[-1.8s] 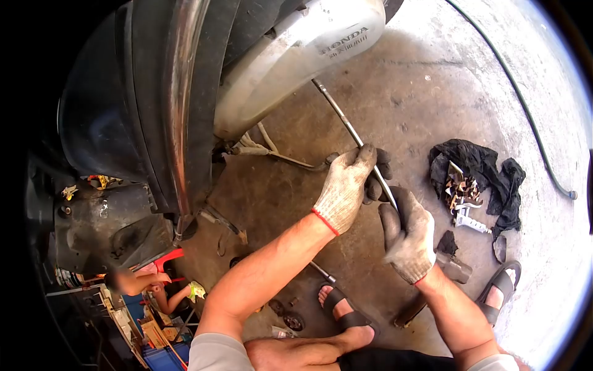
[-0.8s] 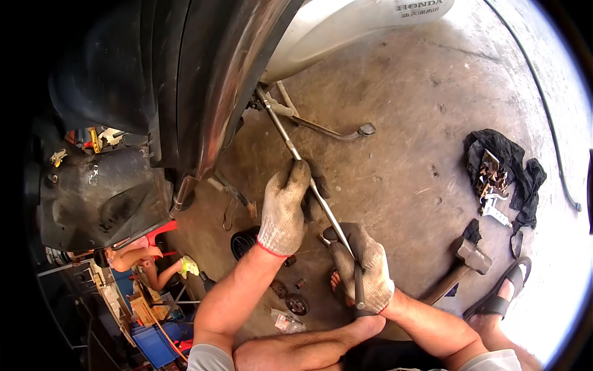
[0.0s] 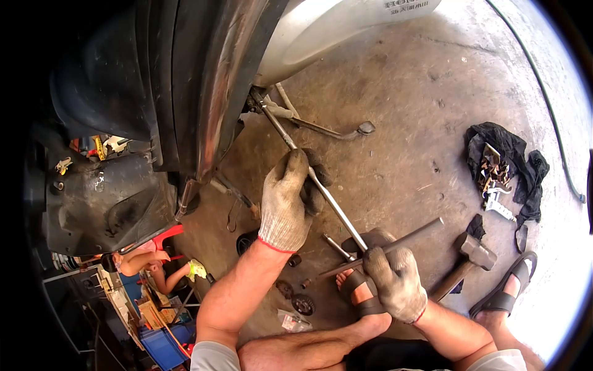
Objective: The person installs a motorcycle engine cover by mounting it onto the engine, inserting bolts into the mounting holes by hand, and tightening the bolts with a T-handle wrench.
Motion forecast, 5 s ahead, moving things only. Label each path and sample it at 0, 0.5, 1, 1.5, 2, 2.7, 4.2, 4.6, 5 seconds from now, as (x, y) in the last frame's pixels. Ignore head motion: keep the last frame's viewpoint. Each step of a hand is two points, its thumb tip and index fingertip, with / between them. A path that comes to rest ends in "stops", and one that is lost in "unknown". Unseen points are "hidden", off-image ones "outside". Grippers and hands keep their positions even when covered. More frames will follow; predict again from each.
steel T-handle socket wrench: (317, 182) (312, 191) (315, 178) (322, 191) (321, 191) (320, 184) (316, 172) (309, 171) (293, 176)
left hand: (301, 153)/(317, 164) (333, 204)/(338, 227) (324, 180)/(334, 202) (311, 167)/(326, 187) (304, 162)/(320, 179) (298, 152)/(315, 167) (297, 138)/(311, 155) (290, 133)/(308, 152) (282, 142)/(299, 158)
right hand: (365, 253)/(349, 248) (383, 270)/(384, 236) (351, 302)/(347, 281) (349, 300)/(340, 277) (360, 282)/(364, 259) (348, 297)/(345, 273) (371, 266)/(357, 212) (331, 232)/(333, 234) (317, 228)/(311, 224)

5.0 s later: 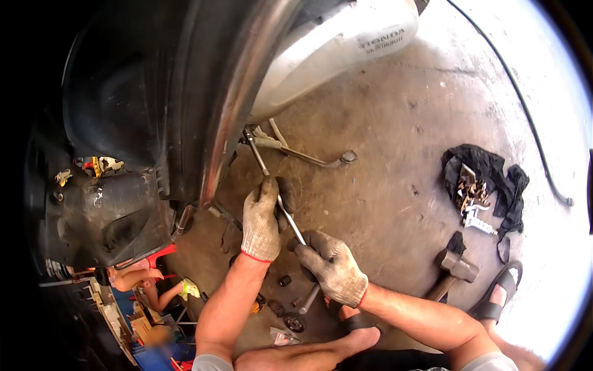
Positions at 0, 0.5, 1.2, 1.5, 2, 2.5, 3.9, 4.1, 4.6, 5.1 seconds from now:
steel T-handle socket wrench: (281, 205) (284, 217) (284, 210) (283, 212) (282, 208) (283, 206) (332, 199) (323, 197) (329, 177) (322, 189)
left hand: (271, 175)/(285, 189) (268, 174)/(284, 189) (273, 177)/(289, 185) (266, 203)/(272, 201) (335, 326)/(335, 314) (363, 299)/(367, 286) (293, 145)/(298, 150) (277, 142)/(285, 144) (300, 146)/(322, 176) (306, 165)/(326, 197)
right hand: (301, 249)/(297, 246) (301, 241)/(287, 252) (300, 246)/(305, 245) (294, 256)/(292, 252) (292, 253)/(292, 253) (298, 253)/(292, 255) (380, 253)/(362, 253) (373, 253)/(357, 253) (389, 229)/(365, 244) (381, 269)/(377, 242)

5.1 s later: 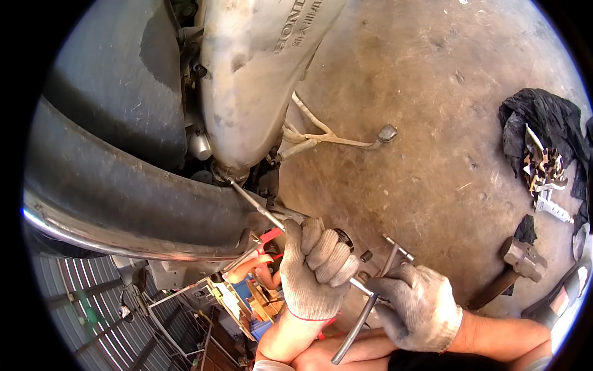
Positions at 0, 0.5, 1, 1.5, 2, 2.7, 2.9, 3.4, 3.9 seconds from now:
steel T-handle socket wrench: (304, 241) (303, 245) (301, 241) (304, 244) (304, 243) (296, 248) stops
left hand: (286, 219)/(305, 253) (269, 220)/(287, 251) (265, 217)/(286, 246) (265, 213)/(282, 242) (261, 210)/(280, 238) (260, 224)/(279, 253) (260, 227)/(279, 256) (260, 227)/(276, 258) (256, 223)/(275, 255)
right hand: (381, 305)/(374, 283) (366, 296)/(362, 303) (372, 308)/(372, 296) (377, 307)/(377, 305) (378, 301)/(377, 293) (365, 287)/(356, 316) (375, 307)/(375, 298) (358, 321)/(362, 308) (365, 319)/(368, 312)

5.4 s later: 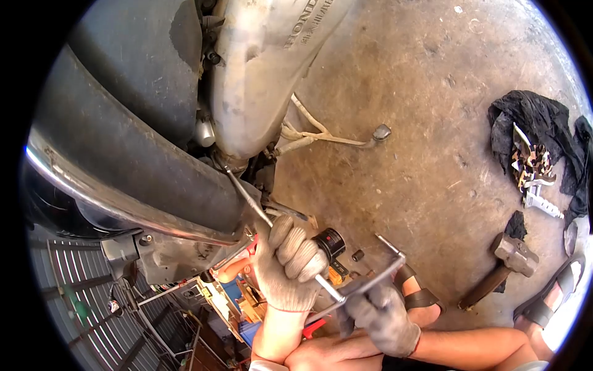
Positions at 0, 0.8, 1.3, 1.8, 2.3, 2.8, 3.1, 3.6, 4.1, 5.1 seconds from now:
left hand: (257, 222)/(272, 252) (257, 213)/(268, 243) (254, 210)/(266, 240) (248, 206)/(261, 237) (249, 204)/(262, 234) (249, 201)/(259, 230) (247, 201)/(256, 229) (245, 196)/(257, 225) (246, 199)/(253, 226) (253, 209)/(262, 237)
right hand: (343, 303)/(340, 310) (348, 319)/(351, 305) (349, 312)/(357, 303) (346, 309)/(348, 307) (349, 308)/(351, 289) (348, 307)/(345, 315) (348, 313)/(352, 301) (354, 317)/(353, 310) (362, 306)/(359, 297) (344, 319)/(338, 305)

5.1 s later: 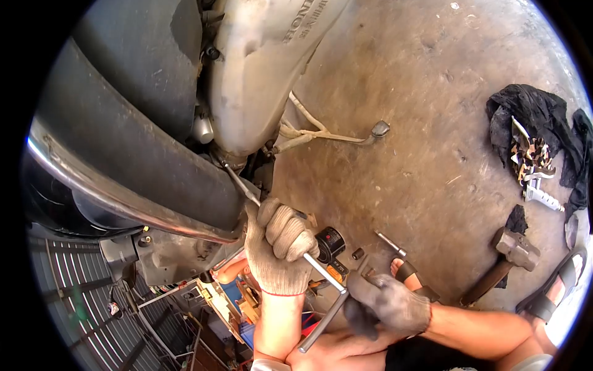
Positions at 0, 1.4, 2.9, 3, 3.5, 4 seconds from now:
steel T-handle socket wrench: (287, 234) (287, 231) (280, 249) (280, 248) (284, 236) (290, 222)
right hand: (346, 316)/(339, 301) (358, 292)/(344, 258) (300, 314)/(290, 296) (299, 312)/(289, 294) (313, 286)/(308, 265) (340, 278)/(337, 255)

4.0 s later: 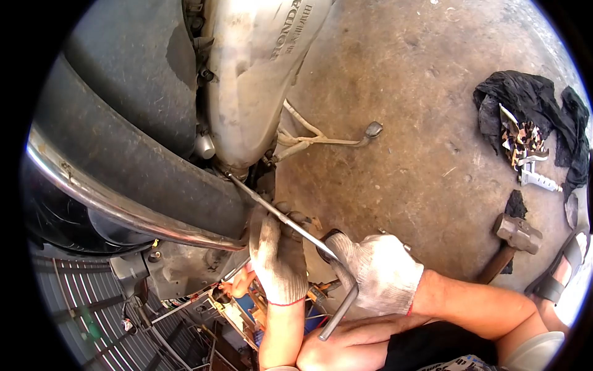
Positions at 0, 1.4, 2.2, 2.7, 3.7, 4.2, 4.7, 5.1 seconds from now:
steel T-handle socket wrench: (293, 225) (277, 244) (271, 242) (270, 241) (274, 240) (289, 232) (294, 230) (276, 232)
left hand: (270, 218)/(267, 200) (322, 345)/(317, 339) (350, 342)/(358, 322) (363, 339)/(362, 324) (359, 336)/(383, 311) (359, 347)/(352, 326) (284, 256)/(284, 228) outside/(279, 333)
right hand: (343, 275)/(339, 253) (305, 301)/(314, 281) (304, 290)/(300, 290) (318, 270)/(301, 297) (312, 296)/(321, 273) (335, 305)/(340, 271) (341, 293)/(338, 279) (317, 311)/(310, 274)

